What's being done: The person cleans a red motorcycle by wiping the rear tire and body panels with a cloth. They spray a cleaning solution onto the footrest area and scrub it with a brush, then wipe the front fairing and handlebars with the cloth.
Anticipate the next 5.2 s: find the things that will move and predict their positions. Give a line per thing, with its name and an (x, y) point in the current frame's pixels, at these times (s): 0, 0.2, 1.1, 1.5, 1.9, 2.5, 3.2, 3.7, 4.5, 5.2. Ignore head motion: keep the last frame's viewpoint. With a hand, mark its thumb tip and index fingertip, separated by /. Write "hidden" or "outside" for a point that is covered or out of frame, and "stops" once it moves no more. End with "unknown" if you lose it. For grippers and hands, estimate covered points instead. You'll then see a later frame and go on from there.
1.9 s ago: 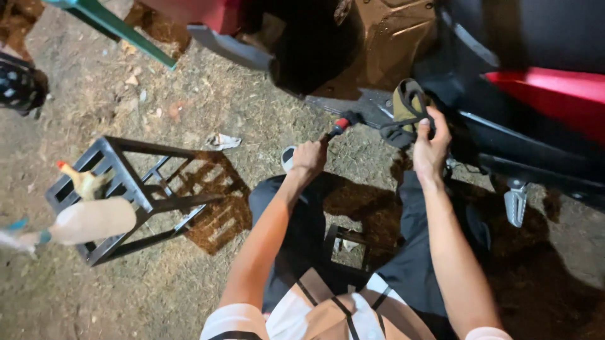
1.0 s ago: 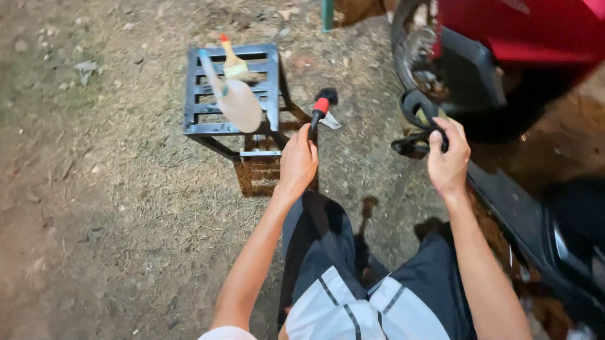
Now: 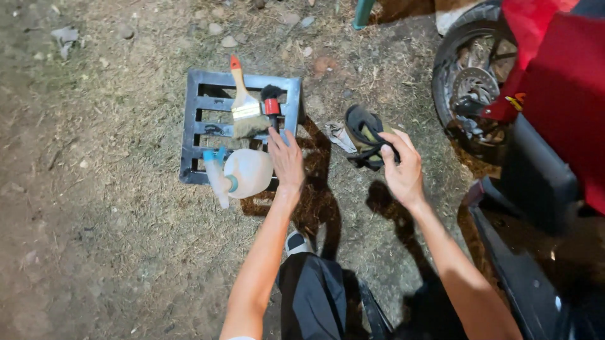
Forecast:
olive green and grey cloth: (366, 138) (387, 133) (584, 31) outside outside outside outside hidden outside (601, 13)
left hand: (289, 150)/(281, 129) (307, 151)/(301, 127) outside/(527, 1) outside outside outside unknown
right hand: (384, 147)/(382, 135) (404, 147)/(403, 133) outside outside outside outside outside unknown

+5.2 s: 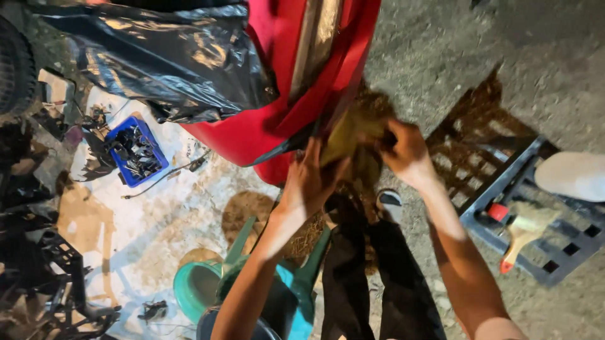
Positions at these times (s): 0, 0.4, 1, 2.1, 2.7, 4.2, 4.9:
olive green and grey cloth: (357, 135) (367, 89) hidden hidden (355, 114) (370, 69) (415, 15)
left hand: (344, 167)/(318, 135) (349, 121)/(371, 92) (365, 92)/(387, 59) (365, 50)/(358, 53) (327, 142)/(346, 120) (358, 103)/(368, 73) (399, 50)/(419, 20)
right hand: (363, 143)/(370, 132) (336, 126)/(366, 99) (359, 77)/(371, 52) (349, 113)/(366, 85) (325, 141)/(337, 113) (354, 94)/(372, 67) (374, 76)/(405, 50)

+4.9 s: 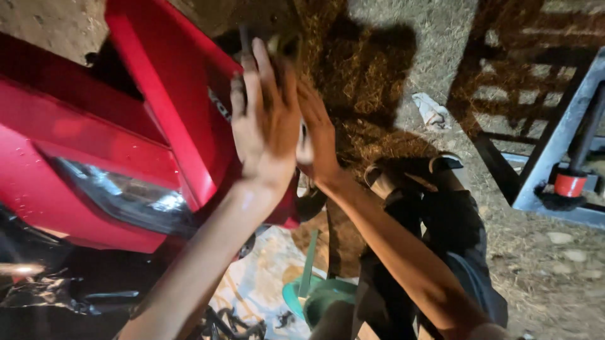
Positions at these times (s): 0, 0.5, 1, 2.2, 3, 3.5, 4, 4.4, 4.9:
olive green and grey cloth: (274, 55) (245, 9) (262, 140) outside outside outside outside outside outside
left hand: (283, 103)/(277, 64) (261, 41)/(243, 7) (267, 175)/(251, 142) outside outside outside outside outside outside
right hand: (280, 138)/(293, 94) (282, 65)/(267, 43) (248, 193)/(240, 156) (64, 208)/outside outside outside outside outside outside

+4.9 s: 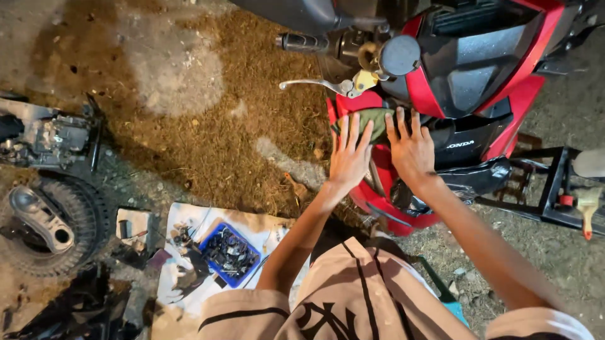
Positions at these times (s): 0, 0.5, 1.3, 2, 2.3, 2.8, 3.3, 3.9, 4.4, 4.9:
olive green and grey cloth: (374, 123) (380, 108) (362, 108) (352, 111) (363, 150) (339, 149) (333, 153) (337, 172) (342, 179) (374, 205)
left hand: (372, 151)/(370, 125) (360, 124)/(358, 101) (349, 116)/(344, 100) (337, 129)/(331, 116) (359, 179)/(351, 163) (348, 171)/(337, 160) (336, 167)/(328, 156) (346, 190)/(339, 179) (344, 191)/(336, 177) (360, 207)/(358, 198)
right hand: (395, 142)/(388, 116) (377, 150)/(370, 126) (365, 142)/(361, 114) (360, 139)/(343, 121) (381, 174)/(367, 164) (357, 170)/(345, 158) (345, 175)/(331, 160) (353, 196)/(338, 184) (342, 203)/(339, 186) (378, 218)/(377, 210)

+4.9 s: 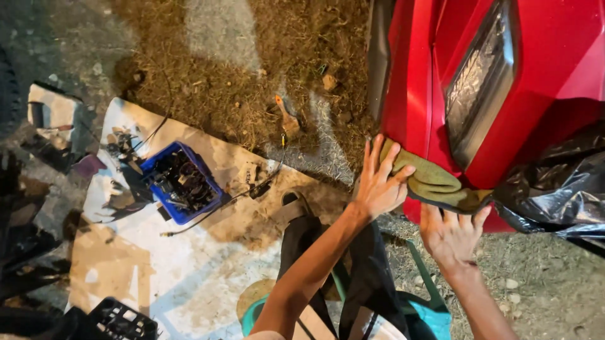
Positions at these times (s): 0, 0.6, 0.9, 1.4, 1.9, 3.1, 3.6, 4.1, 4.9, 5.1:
olive green and grey cloth: (432, 181) (416, 105) (406, 58) (399, 179) (457, 202) (494, 232) (547, 243) (431, 173) (395, 165) (398, 183)
left hand: (403, 177)/(413, 162) outside (386, 85)/(398, 67) (390, 171)/(372, 147) (442, 198)/(466, 187) (465, 229)/(492, 222) (509, 257)/(529, 239) (397, 181)/(402, 161) (386, 161)/(370, 135) (391, 185)/(385, 155)
right hand: (426, 204)/(430, 191) (425, 31)/outside (393, 119)/(398, 78) (415, 212)/(409, 202) (431, 221)/(432, 218) (432, 227)/(443, 223) (460, 236)/(484, 229) (426, 199)/(436, 185) (392, 186)/(395, 174) (385, 206)/(390, 195)

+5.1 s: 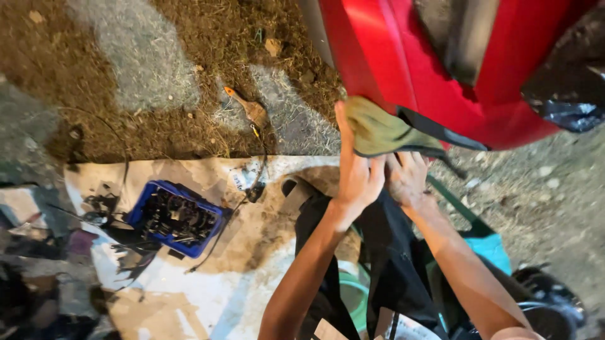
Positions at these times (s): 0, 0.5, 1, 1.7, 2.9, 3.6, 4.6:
olive green and grey cloth: (388, 132) (410, 138) (425, 141) (489, 97) (482, 116) (442, 154) hidden
left hand: (378, 143)/(356, 108) (432, 142)/(430, 128) (397, 144)/(403, 132) (428, 123)/(421, 119) (449, 125)/(457, 114) (413, 157)/(432, 149) (406, 133)/(404, 125)
right hand: (385, 162)/(385, 147) (433, 149)/(437, 135) (404, 151)/(414, 143) (488, 108)/(494, 93) (458, 130)/(462, 120) (415, 162)/(426, 152) (427, 149)/(426, 136)

